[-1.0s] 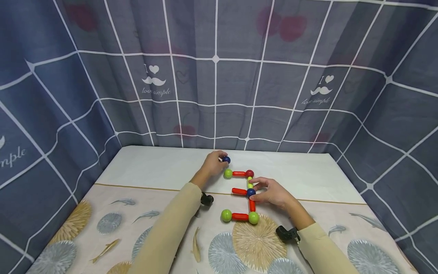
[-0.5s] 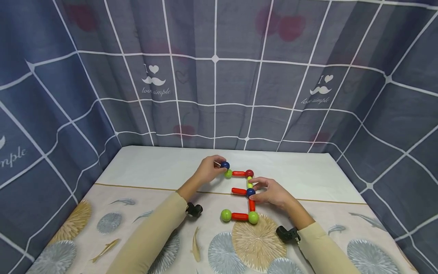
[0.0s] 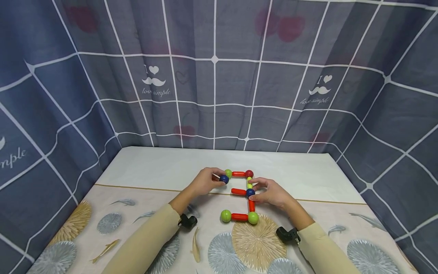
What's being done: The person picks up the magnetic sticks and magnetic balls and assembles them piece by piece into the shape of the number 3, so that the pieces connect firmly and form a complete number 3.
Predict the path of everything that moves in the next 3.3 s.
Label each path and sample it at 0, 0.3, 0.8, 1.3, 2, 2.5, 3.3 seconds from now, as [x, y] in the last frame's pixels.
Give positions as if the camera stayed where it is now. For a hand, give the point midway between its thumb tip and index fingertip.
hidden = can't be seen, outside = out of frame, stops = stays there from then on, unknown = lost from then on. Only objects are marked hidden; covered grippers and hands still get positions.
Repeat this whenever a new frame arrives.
blue magnetic ball: [224, 179] [224, 187] [226, 189] [226, 189] [221, 187] stops
left hand: [224, 181] [223, 190] [225, 193] [224, 193] [220, 190] stops

